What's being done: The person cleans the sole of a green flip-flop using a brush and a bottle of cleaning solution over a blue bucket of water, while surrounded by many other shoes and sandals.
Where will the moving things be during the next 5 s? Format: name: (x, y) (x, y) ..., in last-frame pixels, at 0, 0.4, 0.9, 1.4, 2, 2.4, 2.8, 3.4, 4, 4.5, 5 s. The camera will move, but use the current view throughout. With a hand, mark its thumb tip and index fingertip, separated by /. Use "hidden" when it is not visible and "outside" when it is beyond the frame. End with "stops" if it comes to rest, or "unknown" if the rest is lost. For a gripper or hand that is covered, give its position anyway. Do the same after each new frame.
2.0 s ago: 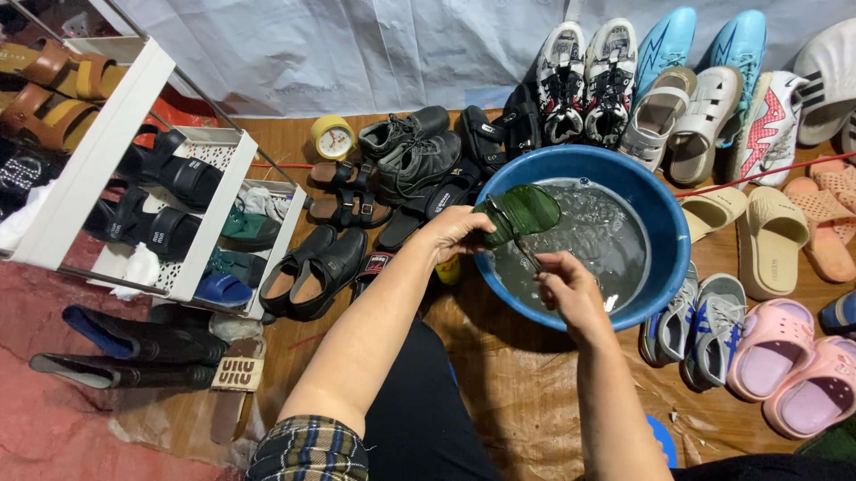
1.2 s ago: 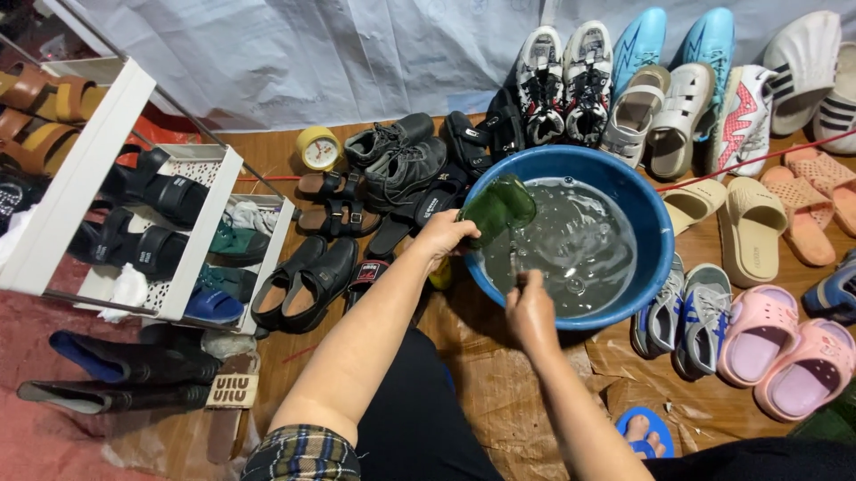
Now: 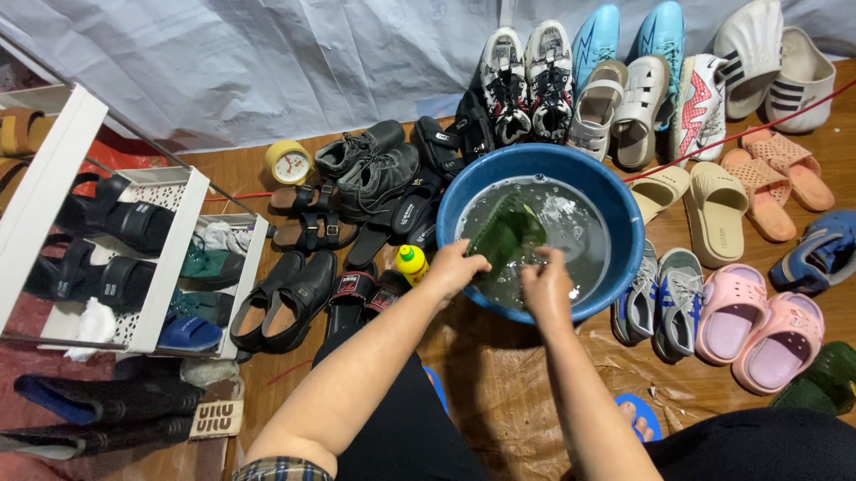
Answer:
green flip-flop: (503, 237) (489, 228) (482, 218) (473, 222) (469, 232) (467, 221) (462, 214) (462, 220) (472, 234) (455, 231) (473, 241)
thin dark brush: (530, 254) (525, 255) (560, 239) (566, 233) (559, 232) (565, 267) (548, 237) (542, 236) (550, 236) (567, 257) (532, 241)
left hand: (490, 267)/(487, 253) (475, 244)/(472, 242) (437, 227)/(441, 217) (428, 230)/(435, 222) (427, 233)/(432, 227) (423, 228)/(427, 221) (417, 225)/(419, 218) (422, 227)/(419, 224) (430, 233)/(429, 230) (428, 231)/(425, 228) (456, 236)/(452, 240)
right hand: (520, 271)/(530, 254) (528, 280)/(527, 244) (587, 260)/(581, 241) (597, 255)/(588, 240) (588, 256)/(582, 240) (588, 273)/(581, 272) (569, 257)/(565, 242) (567, 257)/(563, 241) (577, 250)/(572, 236) (597, 264)/(599, 264) (568, 239)/(558, 236)

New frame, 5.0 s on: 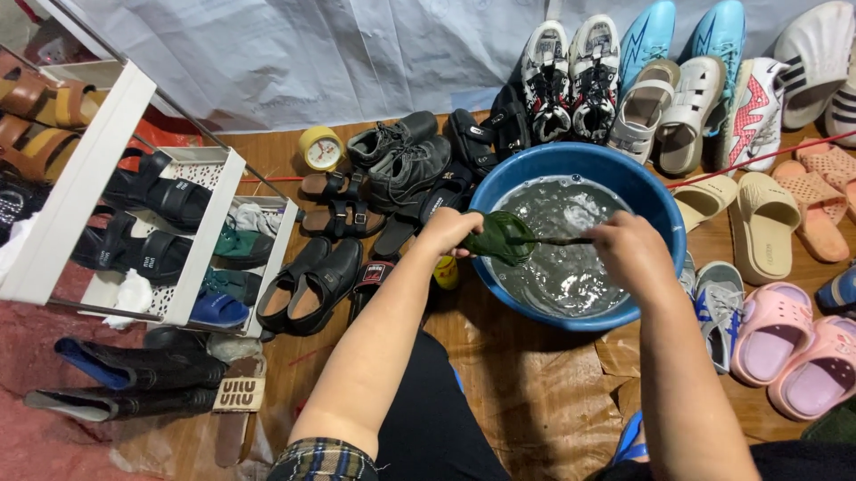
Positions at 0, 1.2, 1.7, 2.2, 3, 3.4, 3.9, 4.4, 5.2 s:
green flip-flop: (499, 237) (543, 229) (543, 212) (531, 184) (538, 214) (567, 222) (632, 228) (616, 222) (537, 207)
thin dark brush: (559, 240) (562, 217) (571, 205) (566, 214) hidden hidden hidden hidden (564, 222)
left hand: (482, 231)/(477, 234) (530, 223)/(510, 217) (519, 215)/(507, 207) (511, 209)/(508, 205) (536, 224)/(530, 231) (528, 189)/(546, 235) (509, 267)/(501, 254) (551, 264)/(544, 240) (516, 209)/(506, 222)
right hand: (597, 241)/(587, 237) (590, 232)/(590, 235) (599, 232)/(597, 228) (591, 256)/(582, 239) (525, 266)/(544, 246) (577, 243)/(594, 233) (661, 245)/(679, 236) (633, 241)/(651, 235) (563, 262)/(573, 231)

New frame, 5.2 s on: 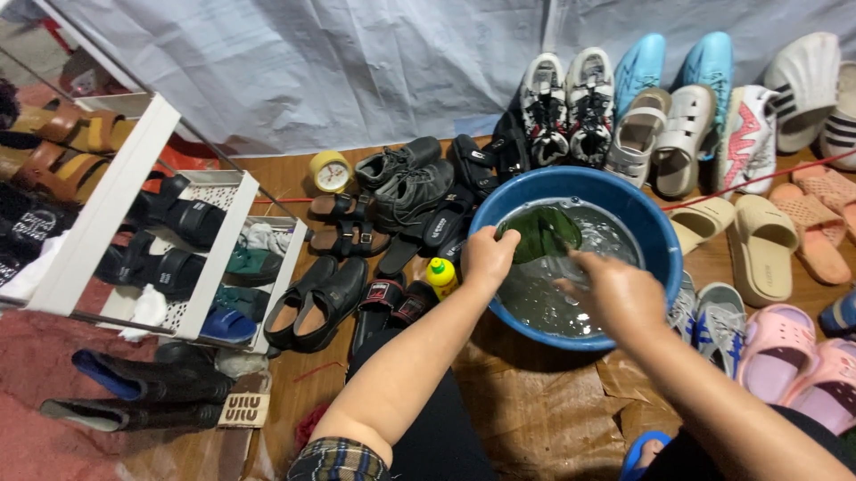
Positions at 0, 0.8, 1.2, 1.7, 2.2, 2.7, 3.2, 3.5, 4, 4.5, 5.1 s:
green flip-flop: (536, 232) (504, 290) (504, 275) (530, 281) (524, 281) (496, 284) (480, 281) (478, 280) (465, 278) stops
thin dark brush: (562, 247) (582, 266) (583, 254) (566, 257) (565, 272) (536, 287) (545, 296) (520, 297) (541, 278) (537, 285) (519, 298)
left hand: (516, 234)/(506, 246) (511, 274)/(493, 266) (511, 253)/(493, 250) (536, 253)/(515, 251) (534, 262)/(513, 252) (473, 279)/(466, 267) (449, 284)/(441, 272) (444, 282)/(434, 273) (430, 280)/(418, 277) (429, 281)/(417, 280) (424, 281)/(411, 280)
right hand: (561, 286)/(571, 256) (585, 295)/(594, 295) (589, 278)/(588, 281) (613, 298)/(596, 265) (600, 310)/(587, 281) (561, 336)/(548, 304) (556, 338)/(550, 310) (531, 336)/(527, 300) (562, 298)/(560, 291) (553, 314)/(548, 297) (529, 321)/(526, 308)

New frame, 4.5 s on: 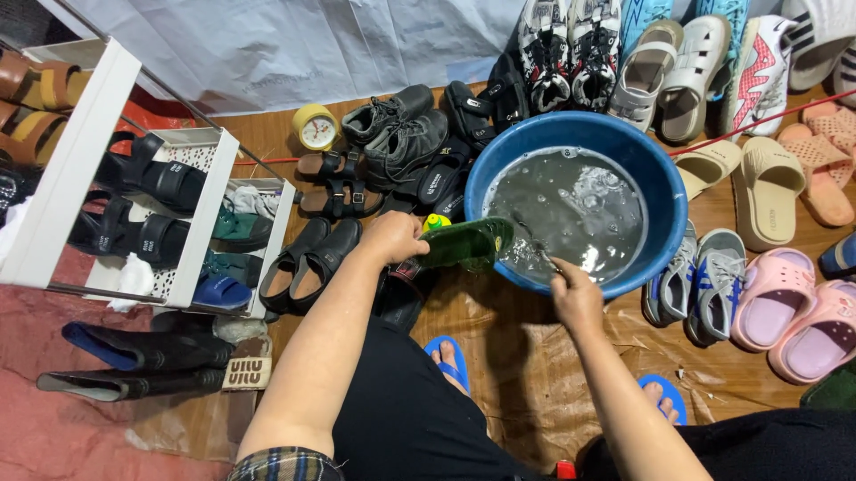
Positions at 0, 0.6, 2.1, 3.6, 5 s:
green flip-flop: (463, 244) (459, 244) (452, 240) (442, 234) (463, 225)
thin dark brush: (539, 249) (520, 262) (501, 259) (482, 206) (495, 232)
left hand: (428, 249)/(415, 249) (422, 250)/(408, 248) (425, 248)/(401, 253) (416, 239)/(409, 239) (436, 246)/(444, 222)
right hand: (556, 278)/(551, 260) (531, 285)/(528, 272) (508, 290)/(508, 273) (466, 232)/(488, 235) (505, 264)/(498, 233)

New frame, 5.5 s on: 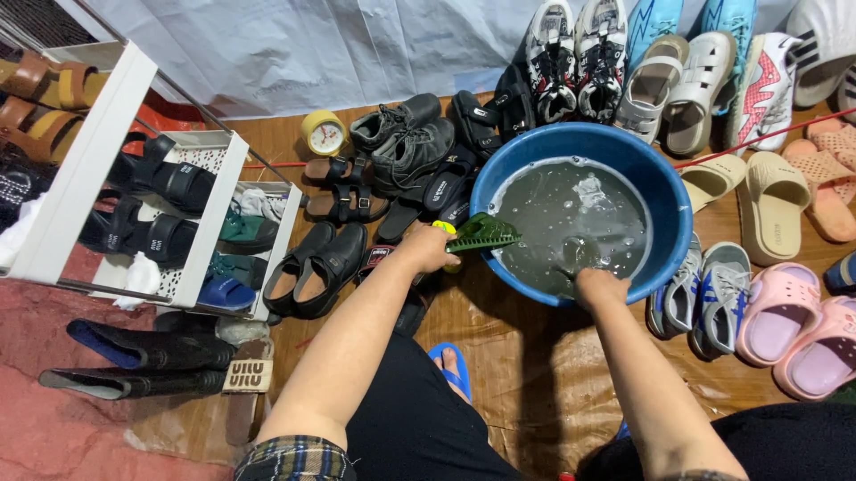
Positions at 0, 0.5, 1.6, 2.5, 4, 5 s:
green flip-flop: (481, 235) (482, 234) (485, 238) (488, 238) (492, 254) (587, 220)
thin dark brush: (567, 274) (531, 252) (531, 251) (543, 255) (495, 228) (619, 185)
left hand: (460, 260)/(458, 238) (462, 258)/(450, 239) (461, 262)/(457, 238) (456, 259)/(459, 238) (470, 251)/(470, 252) (513, 239)/(518, 230)
right hand: (588, 277)/(583, 284) (541, 286)/(536, 267) (539, 287)/(535, 266) (560, 284)/(552, 271) (509, 250)/(520, 247) (626, 219)/(630, 214)

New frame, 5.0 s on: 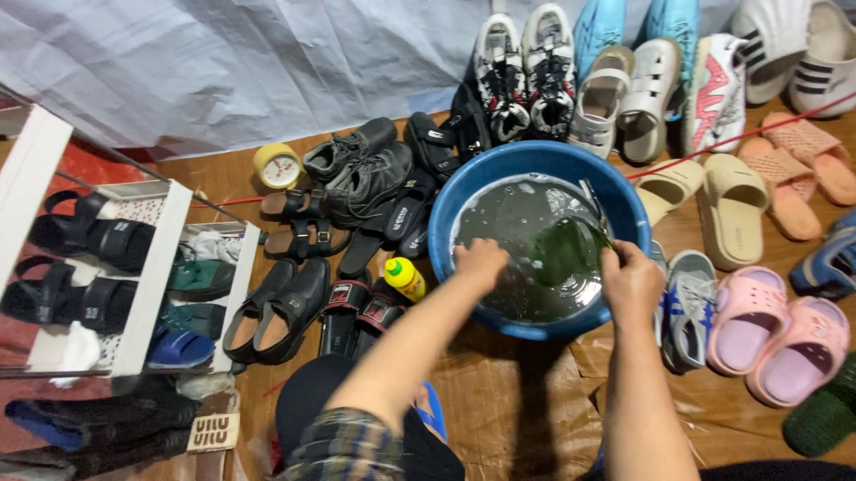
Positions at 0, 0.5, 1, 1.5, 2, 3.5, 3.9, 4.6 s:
green flip-flop: (568, 251) (521, 260) (495, 248) (491, 288) (485, 309) (475, 297) stops
thin dark brush: (598, 214) (565, 222) (520, 260) hidden hidden (536, 291) (564, 281) (537, 293)
left hand: (494, 273)/(499, 263) (496, 279)/(487, 277) (476, 277)/(467, 273) (469, 282)/(459, 288) (467, 295)/(464, 279) (439, 299)/(440, 285) (440, 300)/(437, 281) (436, 303)/(418, 292)
right hand: (608, 249)/(611, 243) (568, 256)/(581, 243) (537, 304)/(532, 279) outside (680, 364)/(638, 326) (553, 331)/(546, 309) (579, 301)/(577, 293) (556, 325)/(551, 307)

